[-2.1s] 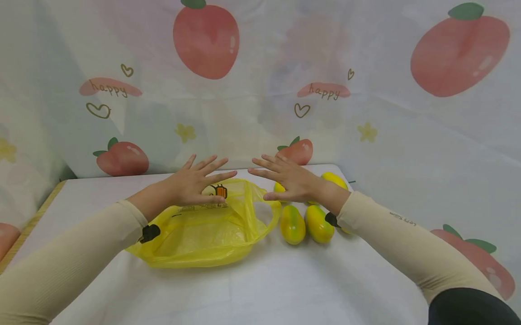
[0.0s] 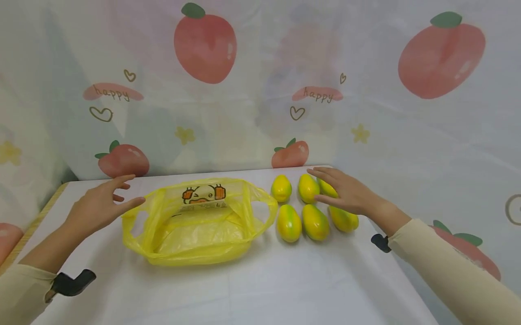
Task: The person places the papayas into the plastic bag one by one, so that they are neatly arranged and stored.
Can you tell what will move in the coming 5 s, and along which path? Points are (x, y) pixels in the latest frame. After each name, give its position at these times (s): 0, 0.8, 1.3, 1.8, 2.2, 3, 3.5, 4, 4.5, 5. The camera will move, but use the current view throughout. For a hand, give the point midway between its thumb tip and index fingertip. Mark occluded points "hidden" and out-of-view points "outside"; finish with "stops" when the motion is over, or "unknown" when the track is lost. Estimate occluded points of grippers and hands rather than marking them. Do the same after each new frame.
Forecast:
left hand: (150, 187) (149, 203) (151, 204) (147, 205) (146, 206) (144, 207) stops
right hand: (320, 185) (353, 189) (359, 196) (360, 208) (358, 211) (354, 205) (354, 204) (353, 208) (354, 210) (357, 212)

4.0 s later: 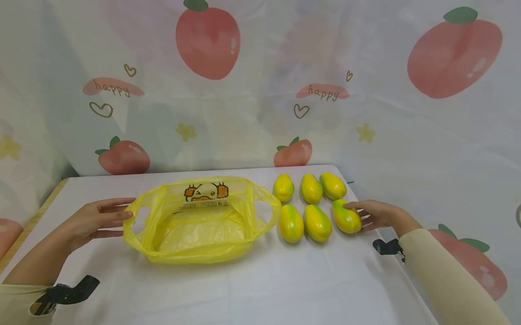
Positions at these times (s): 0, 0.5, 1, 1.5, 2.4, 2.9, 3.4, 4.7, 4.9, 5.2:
yellow-green papaya: (346, 217) (347, 218) (349, 221) (347, 216) (328, 201) (316, 197) (302, 193) (248, 198) (239, 200) (229, 205)
right hand: (356, 208) (357, 211) (360, 213) (355, 209) (337, 193) (325, 187) (311, 185) (260, 188) (253, 189) (242, 194)

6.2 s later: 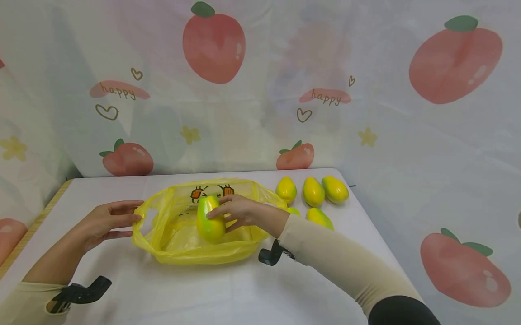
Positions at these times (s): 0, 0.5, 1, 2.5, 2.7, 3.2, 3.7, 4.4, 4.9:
yellow-green papaya: (211, 219) (199, 226) (189, 231) (179, 233) stops
right hand: (223, 208) (211, 215) (203, 221) (206, 220) (213, 214) (262, 195) (318, 189) (339, 200) (336, 213)

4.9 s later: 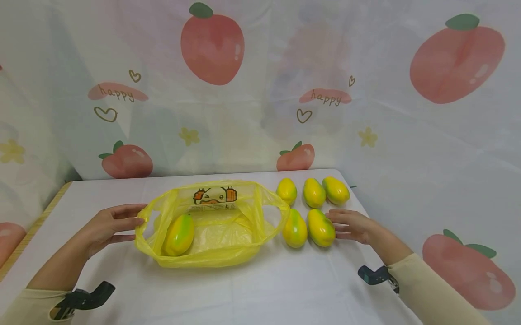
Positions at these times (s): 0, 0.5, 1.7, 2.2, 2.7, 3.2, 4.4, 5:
yellow-green papaya: (321, 227) (321, 228) (321, 229) (323, 228) (321, 224) (313, 217) (291, 205) (267, 207)
right hand: (337, 214) (333, 218) (332, 222) (334, 220) (331, 215) (324, 207) (305, 194) (283, 196)

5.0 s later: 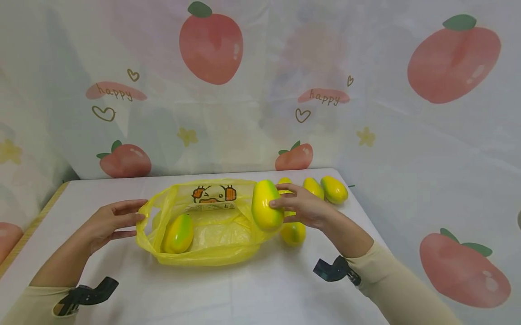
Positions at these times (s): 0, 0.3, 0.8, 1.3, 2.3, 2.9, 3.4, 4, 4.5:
yellow-green papaya: (268, 206) (256, 208) (239, 212) (225, 216) (207, 232) (203, 238) stops
right hand: (282, 195) (270, 196) (254, 201) (240, 205) (220, 222) (216, 230) (213, 232) stops

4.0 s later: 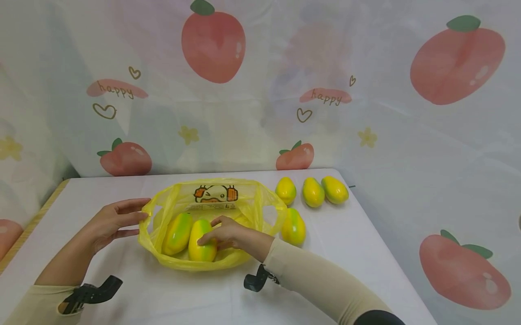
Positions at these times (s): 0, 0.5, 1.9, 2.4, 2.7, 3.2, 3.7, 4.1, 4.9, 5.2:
right hand: (215, 234) (215, 233) (266, 199) (312, 191) (317, 199) (312, 213) (306, 218) (305, 221) (306, 221) (307, 217)

